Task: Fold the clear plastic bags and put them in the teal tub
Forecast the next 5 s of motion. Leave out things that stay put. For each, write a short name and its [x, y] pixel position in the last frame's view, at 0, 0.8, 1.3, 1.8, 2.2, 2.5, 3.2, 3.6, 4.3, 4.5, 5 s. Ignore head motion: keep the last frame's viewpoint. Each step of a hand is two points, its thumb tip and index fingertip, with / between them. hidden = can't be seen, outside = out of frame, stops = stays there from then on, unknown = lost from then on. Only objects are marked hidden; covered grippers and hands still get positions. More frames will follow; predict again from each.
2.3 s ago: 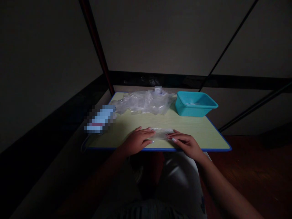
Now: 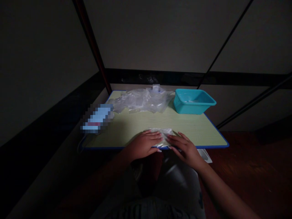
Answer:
clear plastic bag: [162, 136] [163, 137] [163, 136] [163, 136] [163, 135] [163, 135] [163, 136] [165, 137] [164, 136] [163, 135] [156, 131]
left hand: [159, 151]/[165, 140] [162, 147]/[162, 146] [160, 141]/[160, 143] [163, 148]/[169, 139] [162, 148]/[167, 141] [162, 147]/[167, 142] [165, 152]/[165, 134] [168, 161]/[162, 131] [166, 156]/[162, 131] [166, 155]/[161, 130] [164, 154]/[164, 132]
right hand: [172, 148]/[167, 140] [169, 142]/[168, 143] [169, 138]/[167, 137] [168, 137]/[166, 136] [169, 136]/[166, 133] [167, 147]/[166, 132] [165, 152]/[162, 135] [176, 138]/[175, 127] [172, 135]/[174, 129] [168, 136]/[170, 124] [156, 137]/[161, 123]

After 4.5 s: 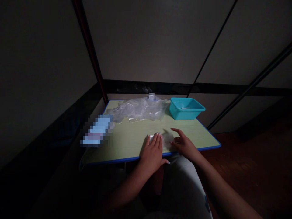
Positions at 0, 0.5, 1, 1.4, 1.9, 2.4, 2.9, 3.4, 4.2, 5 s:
clear plastic bag: [166, 141] [159, 138] [160, 139] [156, 142] [154, 142] [154, 142] [155, 143] [155, 144] hidden hidden
left hand: [170, 161]/[163, 137] [169, 160]/[166, 139] [166, 158]/[164, 140] [163, 165]/[153, 140] [162, 167]/[153, 142] [162, 165]/[157, 141] [160, 164]/[157, 142] [161, 156]/[155, 136] [168, 163]/[165, 142] [169, 165]/[165, 139]
right hand: [171, 142]/[171, 130] [161, 144]/[163, 130] [162, 143]/[162, 132] [166, 147]/[162, 132] [162, 144]/[155, 133] [161, 145]/[154, 134] [159, 147]/[156, 132] [159, 164]/[153, 144] [154, 145]/[147, 134] [154, 141]/[152, 127]

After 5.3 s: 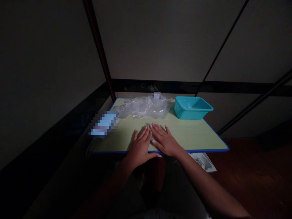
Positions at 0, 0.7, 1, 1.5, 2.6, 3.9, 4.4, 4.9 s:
clear plastic bag: [151, 137] [156, 136] [153, 137] [159, 141] [186, 109] hidden hidden hidden
left hand: [160, 155]/[154, 131] [162, 163]/[166, 145] [162, 161]/[167, 146] [155, 146]/[159, 134] [186, 106]/[183, 109] [181, 119]/[182, 120] stops
right hand: [154, 141]/[151, 127] [159, 133]/[160, 127] [156, 136]/[157, 131] [161, 136]/[161, 137] [191, 108]/[191, 111] unknown

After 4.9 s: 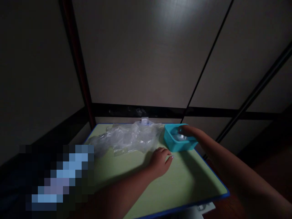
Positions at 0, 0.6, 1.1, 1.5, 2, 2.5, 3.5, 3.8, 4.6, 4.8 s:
clear plastic bag: hidden hidden hidden [144, 133] [141, 140] [140, 146] [155, 172] [157, 176] [153, 188] [152, 186]
left hand: [171, 157]/[172, 156] [133, 150]/[130, 140] [135, 150]/[132, 140] [135, 142]/[136, 138] [125, 135]/[136, 137] [134, 142]/[135, 139] [146, 171]/[145, 163] [145, 180]/[145, 165] outside/[151, 187] outside/[148, 190]

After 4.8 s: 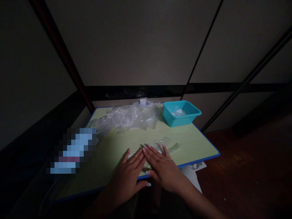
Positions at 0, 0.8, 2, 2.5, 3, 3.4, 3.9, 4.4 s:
clear plastic bag: [153, 153] [153, 154] [154, 152] [155, 151] [151, 152] [154, 153] [145, 154] [150, 153]
right hand: [148, 174]/[143, 151] [159, 152]/[157, 143] [173, 141]/[174, 138] [169, 139]/[172, 139] [155, 168]/[149, 148] [168, 152]/[164, 139] [139, 162]/[137, 144] [166, 143]/[164, 133]

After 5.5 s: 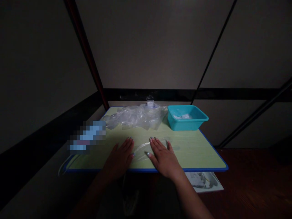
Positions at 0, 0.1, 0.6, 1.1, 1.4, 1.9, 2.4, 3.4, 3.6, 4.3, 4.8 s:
clear plastic bag: [144, 149] [146, 150] [144, 151] [141, 151] [144, 152] [151, 150] [141, 152] [147, 145] [158, 144] [162, 147] [163, 146]
left hand: [131, 154]/[135, 143] [131, 155]/[135, 143] [132, 151]/[128, 145] [133, 154]/[128, 152] [133, 151]/[132, 143] [150, 167]/[153, 157] [130, 150]/[125, 146] [144, 140]/[145, 135] [159, 136]/[160, 136] [170, 128]/[169, 138] [157, 154]/[161, 146]
right hand: [149, 153]/[150, 140] [155, 151]/[155, 138] [151, 156]/[153, 138] [144, 162]/[145, 142] [162, 146]/[163, 136] [165, 140]/[169, 137] [146, 158]/[148, 139] [145, 158]/[149, 141] [145, 159]/[149, 144] [166, 145]/[171, 132] [172, 142]/[173, 132]

